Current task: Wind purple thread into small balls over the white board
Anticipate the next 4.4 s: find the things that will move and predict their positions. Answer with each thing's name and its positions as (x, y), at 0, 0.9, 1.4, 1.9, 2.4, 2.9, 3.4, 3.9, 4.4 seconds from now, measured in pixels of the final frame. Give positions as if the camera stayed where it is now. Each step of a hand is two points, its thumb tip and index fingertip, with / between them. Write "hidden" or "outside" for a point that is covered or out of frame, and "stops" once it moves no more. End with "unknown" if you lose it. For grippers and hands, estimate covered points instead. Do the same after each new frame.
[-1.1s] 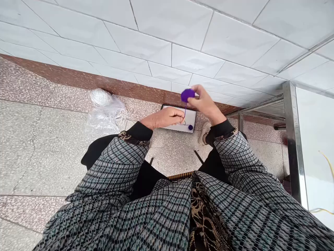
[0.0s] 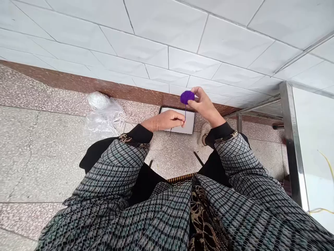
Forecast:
larger purple yarn ball: (187, 98) (214, 81) (219, 91) (195, 90) (198, 90) (211, 87) (200, 88) (190, 95) (198, 86)
tiny purple yarn ball: (165, 120) (165, 120) (165, 120) (165, 120) (165, 120) (161, 126) (160, 128) hidden hidden
left hand: (182, 123)/(180, 129) (178, 104)/(178, 104) (171, 107)/(174, 103) (183, 116)/(183, 120) (177, 110)/(177, 114) (177, 103)/(176, 104) (178, 106)/(180, 108) (183, 107)/(180, 103) (181, 107)/(179, 112)
right hand: (184, 102)/(189, 94) (216, 83)/(208, 80) (220, 97)/(212, 83) (190, 90)/(194, 90) (202, 87)/(196, 88) (213, 87)/(204, 83) (203, 82)/(196, 87) (192, 91)/(187, 91) (198, 79)/(194, 86)

